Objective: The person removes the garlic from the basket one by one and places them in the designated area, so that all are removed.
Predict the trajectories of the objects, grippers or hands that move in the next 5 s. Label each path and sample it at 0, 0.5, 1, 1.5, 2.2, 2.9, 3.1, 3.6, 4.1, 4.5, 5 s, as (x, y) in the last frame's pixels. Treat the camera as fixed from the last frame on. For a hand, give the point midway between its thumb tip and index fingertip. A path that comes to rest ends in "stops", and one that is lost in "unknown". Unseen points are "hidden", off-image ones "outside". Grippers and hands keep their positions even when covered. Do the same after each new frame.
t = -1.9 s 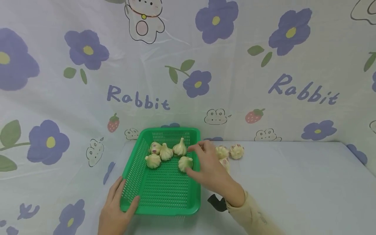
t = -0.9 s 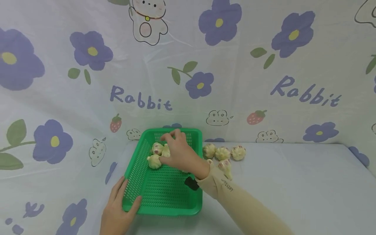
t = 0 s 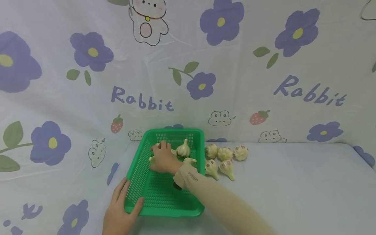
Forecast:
white garlic bulb: (154, 161) (154, 163) (154, 162) (155, 164) (155, 164) (154, 163) (153, 163) (154, 160) (155, 157) (165, 156) (184, 157)
right hand: (158, 154) (158, 158) (158, 159) (158, 161) (158, 163) (157, 161) (156, 161) (156, 157) (157, 154) (167, 153) (184, 153)

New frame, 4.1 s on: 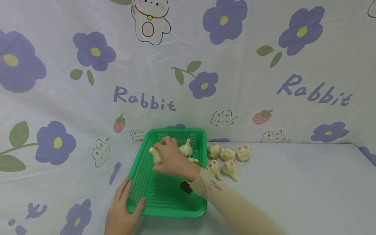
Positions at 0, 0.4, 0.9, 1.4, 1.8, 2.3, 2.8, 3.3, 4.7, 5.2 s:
white garlic bulb: (157, 157) (168, 157) (187, 157) (203, 161) (217, 161) (232, 161) (242, 159) (245, 161) (242, 168) (242, 169)
right hand: (160, 155) (169, 154) (187, 153) (202, 156) (215, 157) (229, 157) (238, 156) (242, 157) (239, 161) (239, 162)

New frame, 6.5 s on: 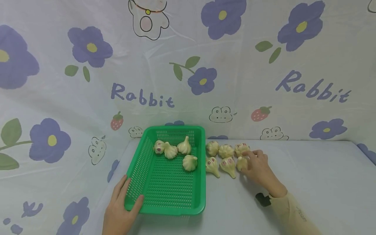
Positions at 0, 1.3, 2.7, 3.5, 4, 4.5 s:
right hand: (241, 158) (231, 153) (181, 143) (176, 145) (179, 151) (180, 153)

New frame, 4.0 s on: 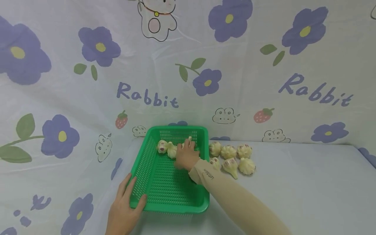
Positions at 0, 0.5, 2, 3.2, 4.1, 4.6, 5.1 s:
white garlic bulb: hidden hidden hidden (178, 164) (209, 162) (222, 164) (220, 169)
right hand: (182, 151) (183, 153) (177, 153) (181, 160) (207, 157) (219, 160) (217, 165)

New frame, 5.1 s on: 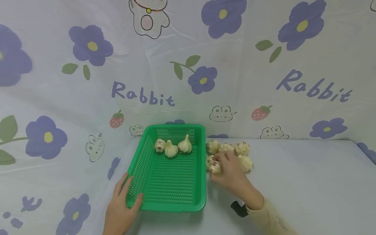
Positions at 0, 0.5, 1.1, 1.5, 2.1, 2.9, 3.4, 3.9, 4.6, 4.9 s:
white garlic bulb: (216, 167) (211, 176) stops
right hand: (214, 163) (207, 172) (206, 173) (206, 172) (207, 171) (210, 170) (213, 164) (211, 158) (195, 148) (186, 143)

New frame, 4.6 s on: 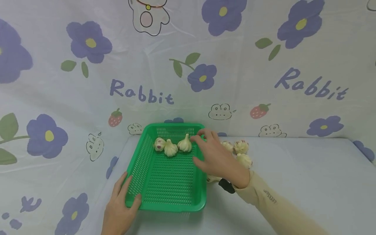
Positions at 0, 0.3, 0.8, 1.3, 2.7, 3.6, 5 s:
white garlic bulb: (184, 145) (184, 145) hidden hidden (183, 144) (182, 144) (180, 138)
right hand: (195, 146) (186, 141) (178, 137) (177, 136) (180, 139) stops

